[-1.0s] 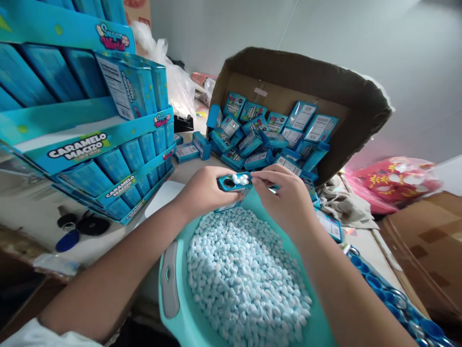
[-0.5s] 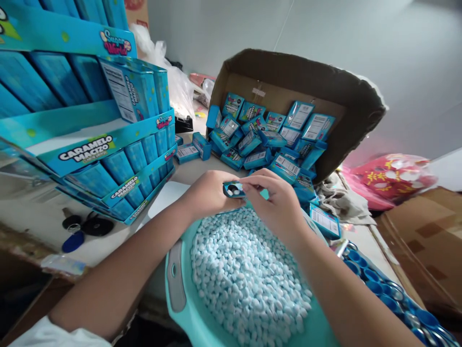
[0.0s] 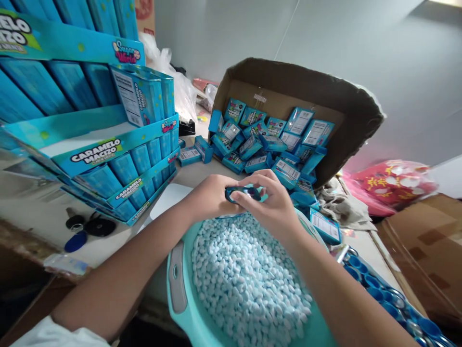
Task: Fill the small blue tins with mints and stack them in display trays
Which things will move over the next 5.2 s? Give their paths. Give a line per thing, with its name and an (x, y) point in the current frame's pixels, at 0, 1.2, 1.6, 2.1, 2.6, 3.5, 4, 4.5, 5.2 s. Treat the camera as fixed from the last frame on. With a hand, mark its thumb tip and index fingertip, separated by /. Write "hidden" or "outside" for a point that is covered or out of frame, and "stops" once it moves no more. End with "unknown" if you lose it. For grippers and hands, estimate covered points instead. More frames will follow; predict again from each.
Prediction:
small blue mint tin: (241, 195) (243, 202) (238, 221) (238, 219) (243, 206) (240, 198) (243, 198) (240, 192) (240, 200)
handful of mints: hidden (230, 260) (255, 201) (240, 214) (243, 198) hidden hidden hidden hidden
left hand: (247, 207)/(249, 197) (246, 216)/(251, 203) (243, 238)/(246, 227) (243, 234)/(249, 219) (249, 222)/(251, 207) (251, 209)/(255, 181) (250, 204)/(248, 169) (249, 204)/(247, 172) (247, 219)/(251, 178)
right hand: (234, 192)/(238, 187) (226, 271)/(218, 260) (256, 181)/(254, 186) (251, 191)/(251, 195) (264, 194)/(254, 174) (251, 194)/(244, 193) (243, 202)/(238, 197) (246, 203)/(243, 193) (237, 215)/(236, 203)

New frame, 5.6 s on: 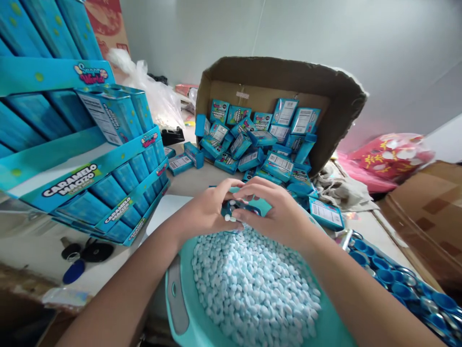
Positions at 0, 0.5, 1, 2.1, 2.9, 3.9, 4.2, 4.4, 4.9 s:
small blue mint tin: (234, 207) (235, 205) (238, 200) (164, 211) (164, 211) (164, 211) (182, 206) (193, 202) (206, 208)
left hand: (245, 228)/(247, 187) (244, 219)/(241, 176) (246, 214)/(241, 176) (135, 235)/(128, 231) (151, 265)/(140, 240) (170, 225)/(128, 193) (174, 223)/(162, 195) (190, 239)/(217, 225) (203, 241)/(227, 232)
right hand: (233, 214)/(229, 202) (235, 208)/(230, 208) (240, 201)/(232, 194) (232, 259)/(223, 245) unknown

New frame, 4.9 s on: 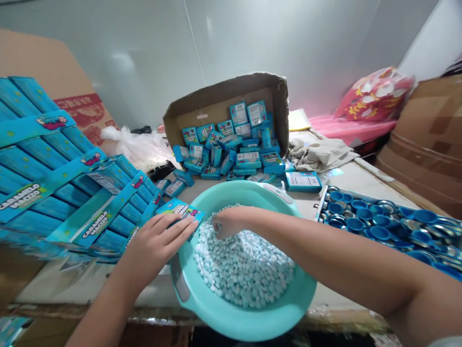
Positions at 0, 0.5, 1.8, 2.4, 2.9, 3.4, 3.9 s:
small blue mint tin: (180, 212) (174, 208) (163, 225) (166, 230) stops
left hand: (182, 234)/(198, 223) (177, 230)/(192, 220) (163, 234)/(150, 219) (130, 259)/(98, 270) (105, 273)/(92, 286) (112, 268)/(101, 283) (111, 270)/(100, 280)
right hand: (218, 239)/(217, 231) (218, 241)/(218, 234) (219, 237)/(219, 232) (218, 245)/(217, 246) (211, 242)/(215, 247) (205, 233)/(214, 238) (206, 214)/(212, 218)

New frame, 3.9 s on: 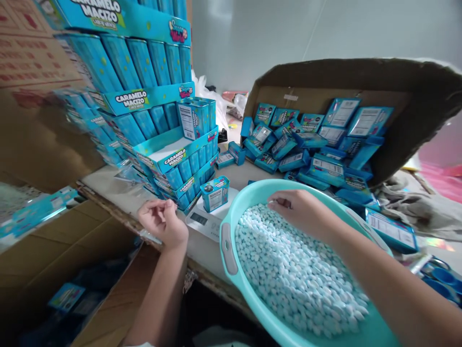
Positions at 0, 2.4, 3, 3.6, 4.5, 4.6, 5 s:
small blue mint tin: (215, 194) (215, 194) (212, 196) (184, 110) (180, 127) (178, 124) (182, 122)
left hand: (169, 202)/(157, 205) (175, 205)/(168, 207) (169, 202)/(165, 204) (165, 156)/(163, 155) (174, 160)/(175, 157) stops
right hand: (269, 202)/(270, 209) (286, 231)/(263, 234) (220, 188)/(203, 181) (180, 97)/(169, 41) (174, 127)/(160, 103) (163, 120)/(158, 96) (264, 145)/(266, 141)

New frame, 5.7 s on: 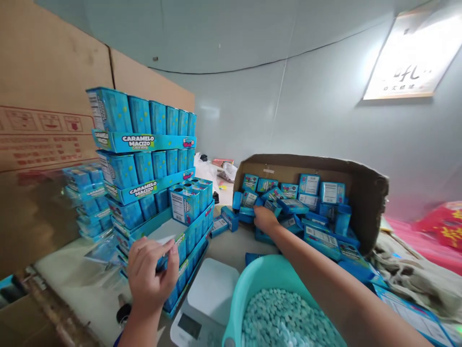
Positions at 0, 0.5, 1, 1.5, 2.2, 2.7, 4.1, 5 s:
small blue mint tin: (264, 216) (316, 307) (288, 275) (272, 257) (285, 259) (286, 264) (304, 302) (299, 289)
handful of mints: hidden hidden hidden hidden hidden hidden (338, 273) (325, 280)
left hand: (175, 246)/(175, 247) (318, 276)/(302, 252) (299, 275)/(283, 252) (285, 262)/(275, 246) (291, 279)/(278, 254) (292, 282)/(280, 258) (306, 332)/(305, 290) (313, 317)/(303, 279)
right hand: (250, 217)/(252, 211) (334, 308)/(333, 292) (306, 317)/(308, 273) outside (263, 316)/(252, 321) (264, 311)/(250, 336) (339, 245)/(337, 251) (326, 253)/(323, 270)

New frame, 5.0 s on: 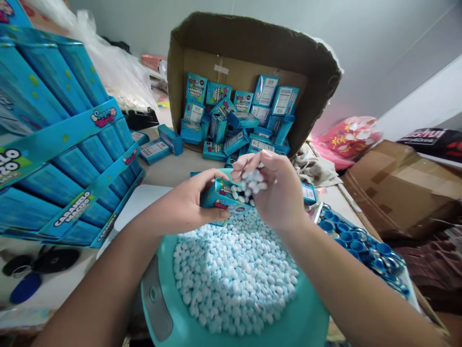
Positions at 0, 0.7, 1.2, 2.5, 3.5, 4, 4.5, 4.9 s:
small blue mint tin: (225, 196) (224, 199) (213, 180) (213, 172) (226, 211) (223, 213) (221, 204) (220, 192)
handful of mints: hidden hidden hidden (196, 255) (285, 203) (259, 202) (238, 204) hidden
left hand: (233, 215)/(232, 185) (233, 203)/(230, 179) (224, 188)/(216, 167) (220, 184)/(212, 164) (221, 224)/(238, 207) (221, 231)/(241, 214) (224, 220)/(237, 202) (223, 204)/(234, 181)
right hand: (260, 151)/(251, 172) (245, 164)/(241, 190) outside/(184, 337) (192, 225)/(175, 220) (295, 167)/(260, 161) (284, 163)/(249, 164) (264, 167)/(240, 175) (233, 193)/(227, 181)

